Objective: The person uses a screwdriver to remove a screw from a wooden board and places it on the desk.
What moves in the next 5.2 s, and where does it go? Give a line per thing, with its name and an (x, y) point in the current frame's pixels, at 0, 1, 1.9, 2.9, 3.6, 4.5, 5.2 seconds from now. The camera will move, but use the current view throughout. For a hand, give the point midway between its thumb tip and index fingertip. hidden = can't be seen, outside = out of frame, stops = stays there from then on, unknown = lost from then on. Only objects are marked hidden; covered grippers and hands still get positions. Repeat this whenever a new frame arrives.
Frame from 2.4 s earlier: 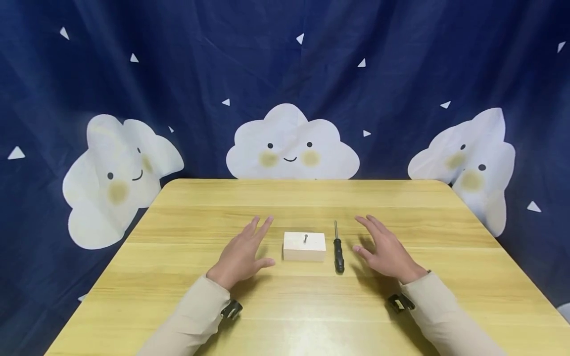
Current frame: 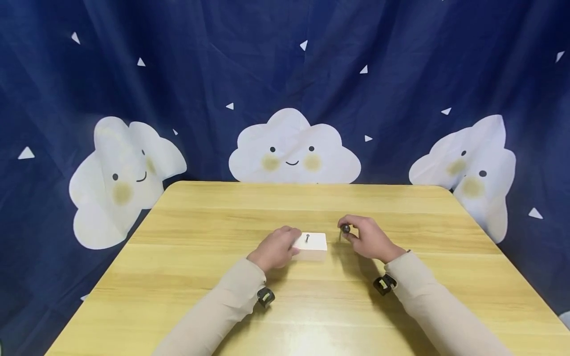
black-handled screwdriver: (344, 231) (349, 213) (341, 211) (326, 208) (321, 209) stops
right hand: (340, 234) (350, 200) (343, 196) (332, 190) (324, 190) (316, 194) (316, 193)

